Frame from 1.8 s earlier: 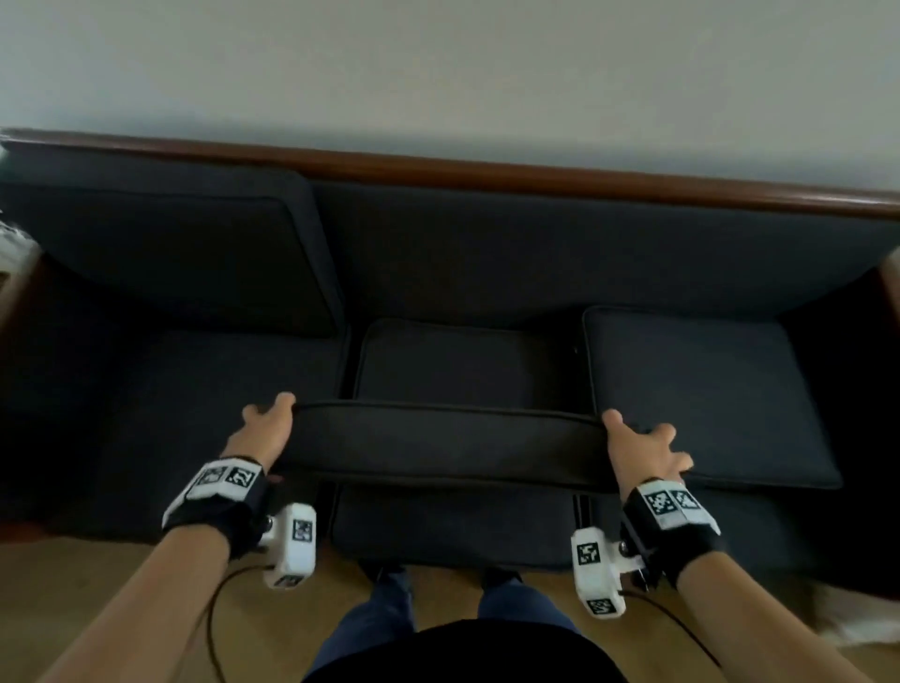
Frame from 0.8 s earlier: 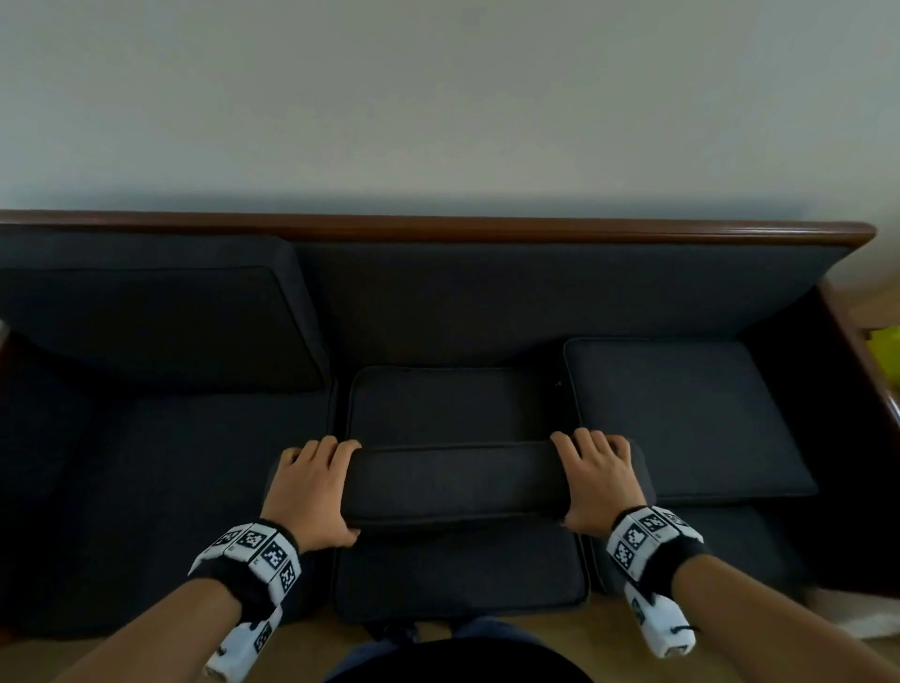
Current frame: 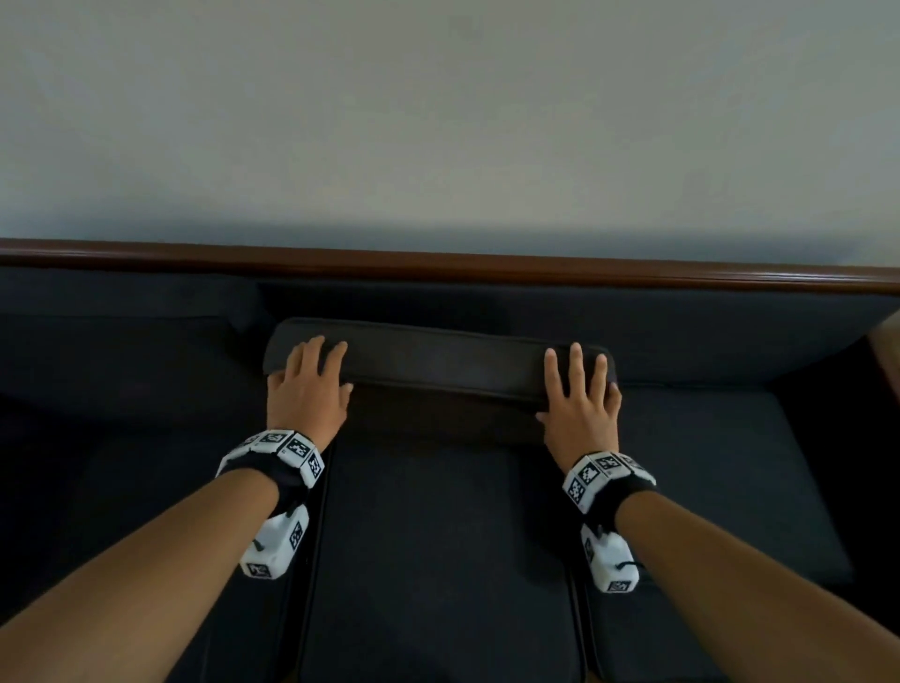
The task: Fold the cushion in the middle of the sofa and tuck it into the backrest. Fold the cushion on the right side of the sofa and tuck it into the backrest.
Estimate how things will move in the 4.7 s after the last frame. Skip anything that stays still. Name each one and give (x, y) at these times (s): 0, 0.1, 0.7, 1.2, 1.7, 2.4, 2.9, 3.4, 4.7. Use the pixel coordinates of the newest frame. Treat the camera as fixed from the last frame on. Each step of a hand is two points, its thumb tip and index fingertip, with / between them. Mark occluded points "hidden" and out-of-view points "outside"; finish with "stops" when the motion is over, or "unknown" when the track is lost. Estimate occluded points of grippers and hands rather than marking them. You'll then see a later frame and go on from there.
dark grey sofa back cushion: (442, 377) (439, 371) (437, 361) (422, 356) stops
dark grey sofa back cushion: (724, 472) (724, 472) (724, 472) (724, 472) (724, 472) (724, 472) (724, 472) (724, 472) (765, 547)
left hand: (349, 393)/(337, 345) (357, 396)/(342, 344) (352, 432)/(338, 385) unknown
right hand: (537, 423)/(552, 359) (536, 409)/(548, 349) (518, 392)/(528, 339) unknown

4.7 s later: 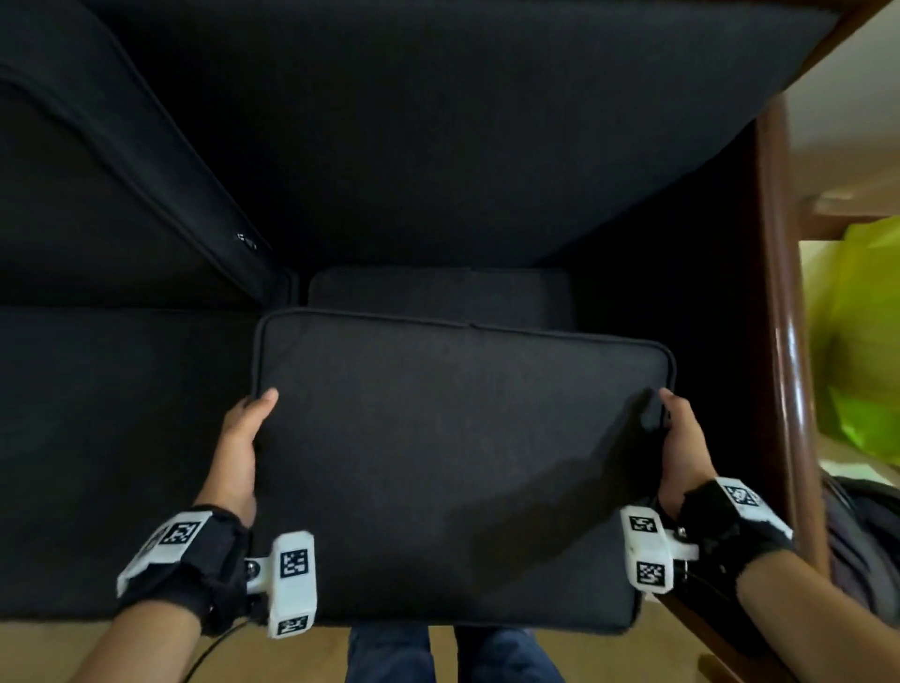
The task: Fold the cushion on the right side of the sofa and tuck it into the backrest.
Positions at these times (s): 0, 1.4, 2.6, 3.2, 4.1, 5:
dark grey sofa back cushion: (457, 468) (388, 547) outside outside outside outside
left hand: (271, 387)/(272, 389) (29, 501)/(69, 489) outside outside outside outside/(483, 538)
right hand: (645, 388)/(617, 406) (622, 505)/(700, 449) outside/(49, 589) outside/(516, 567) outside/(685, 442) unknown

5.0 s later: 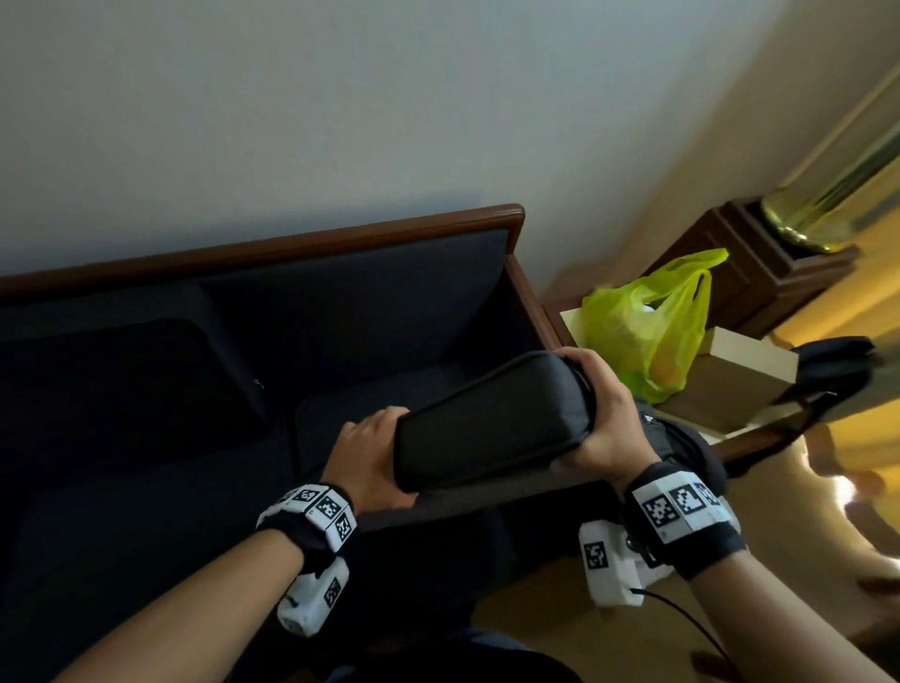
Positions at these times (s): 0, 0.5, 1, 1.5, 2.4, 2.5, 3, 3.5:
dark grey sofa back cushion: (492, 444) (384, 469) (355, 474) (348, 540) (398, 370) (400, 329) (371, 311) (371, 311)
left hand: (423, 490)/(410, 417) (372, 501)/(372, 425) (273, 452)/(263, 439) (191, 531)/(174, 536) (265, 366)/(257, 379) (277, 338)/(268, 344) (326, 403)/(312, 386) unknown
right hand: (548, 458)/(547, 357) (512, 485)/(521, 386) (500, 404)/(515, 416) (494, 445)/(522, 479) (520, 321)/(530, 327) (506, 306)/(511, 304) (491, 360)/(500, 353) unknown

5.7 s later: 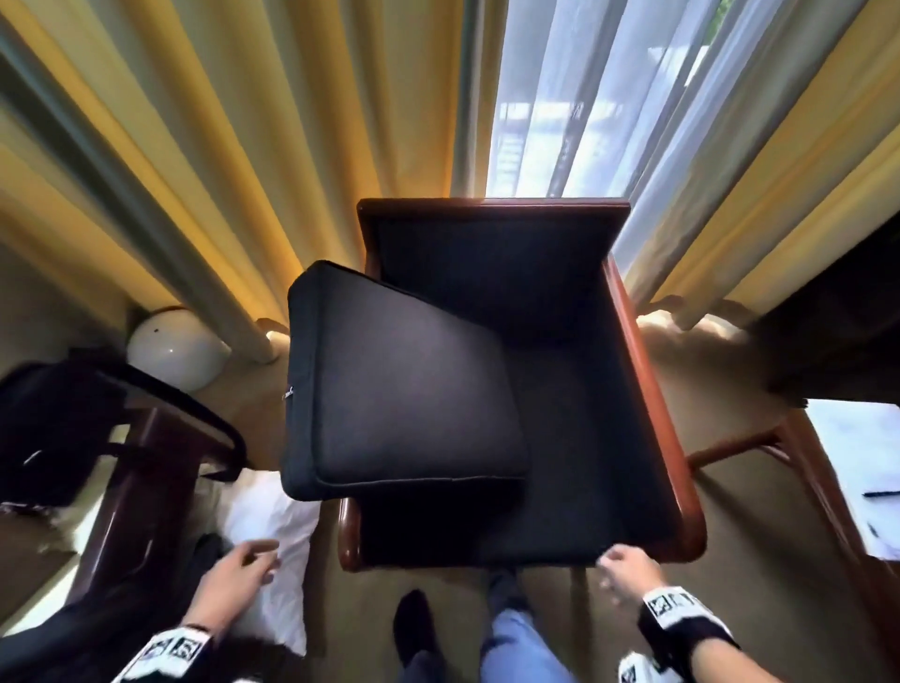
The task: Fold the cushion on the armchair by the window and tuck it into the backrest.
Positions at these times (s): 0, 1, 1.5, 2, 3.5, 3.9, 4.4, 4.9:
black zippered armchair cushion: (397, 387) (396, 372) (394, 374) (428, 374) (524, 354) (545, 369) (547, 370) (553, 363)

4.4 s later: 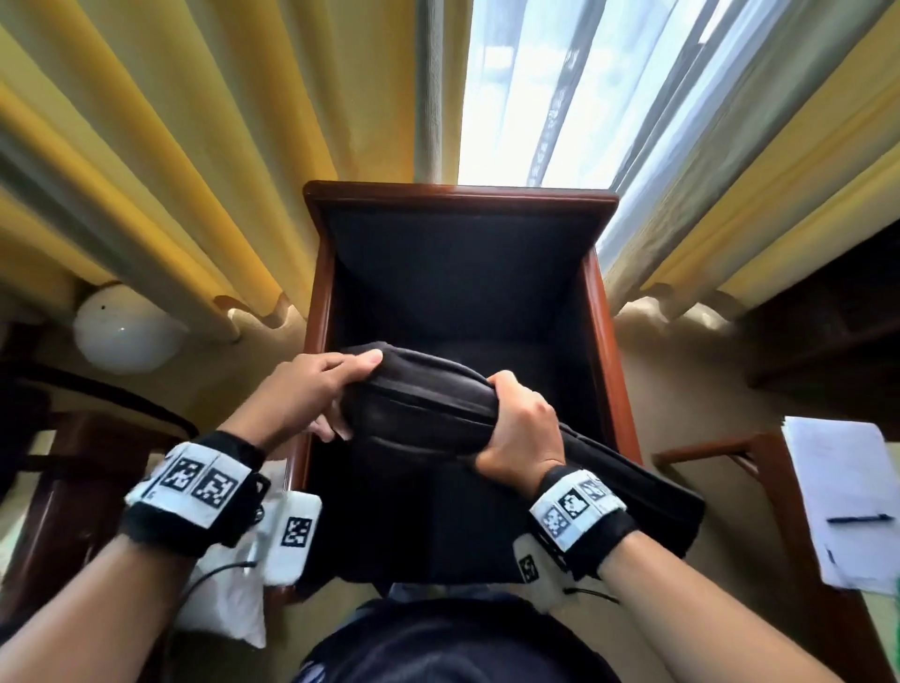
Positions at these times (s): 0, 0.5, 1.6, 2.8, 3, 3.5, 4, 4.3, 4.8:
black zippered armchair cushion: (485, 444) (484, 452) (461, 445) (497, 424) (498, 425) (490, 427) (476, 368) (474, 425) (467, 424)
left hand: (384, 354)/(377, 370) (386, 484)/(407, 399) (464, 477)/(445, 380) (589, 462)/(580, 348) (460, 464)/(453, 365) (365, 460)/(358, 407) (352, 393)/(359, 326) (398, 441)/(390, 383) (327, 367)/(303, 389)
right hand: (466, 447)/(481, 396) (528, 499)/(556, 421) (530, 444)/(508, 384) (622, 452)/(625, 354) (584, 455)/(571, 353) (579, 461)/(575, 375) (611, 412)/(633, 320) (589, 459)/(618, 384) (614, 373)/(622, 411)

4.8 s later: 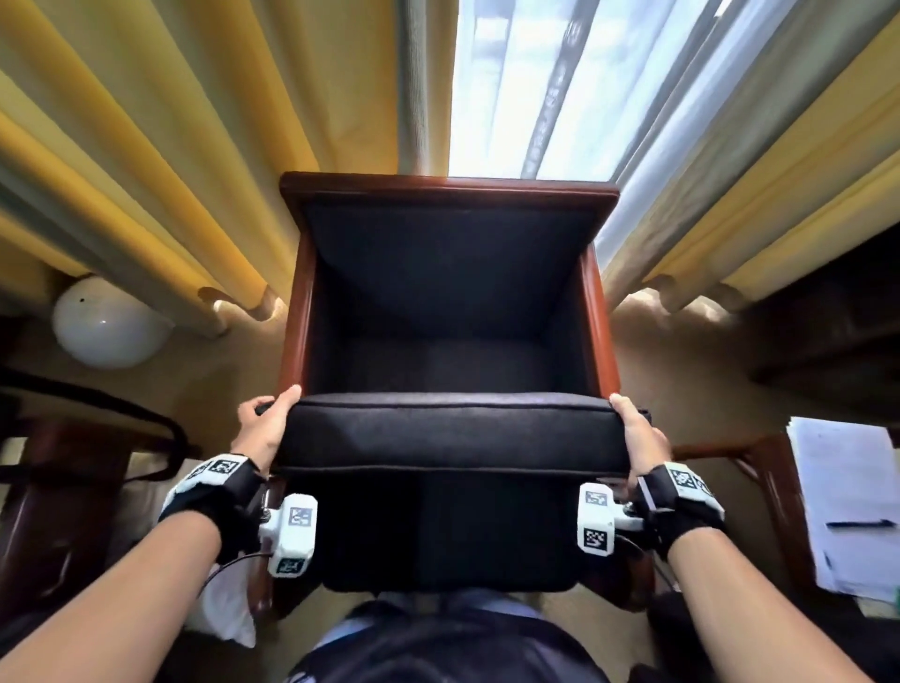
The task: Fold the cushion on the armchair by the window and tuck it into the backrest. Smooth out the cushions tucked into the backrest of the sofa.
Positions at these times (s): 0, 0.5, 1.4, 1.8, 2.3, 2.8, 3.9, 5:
black zippered armchair cushion: (450, 444) (455, 413) (454, 268) (450, 243) (447, 245) (452, 255) (456, 263) hidden
left hand: (301, 381)/(278, 402) (301, 379)/(297, 385) (364, 256)/(298, 253) (372, 221)/(290, 227) (356, 228)/(294, 245) (359, 237)/(306, 244) unknown
right hand: (609, 388)/(617, 424) (619, 379)/(636, 393) (551, 243)/(590, 261) (540, 210)/(586, 235) (547, 243)/(608, 251) (557, 258)/(609, 248) unknown

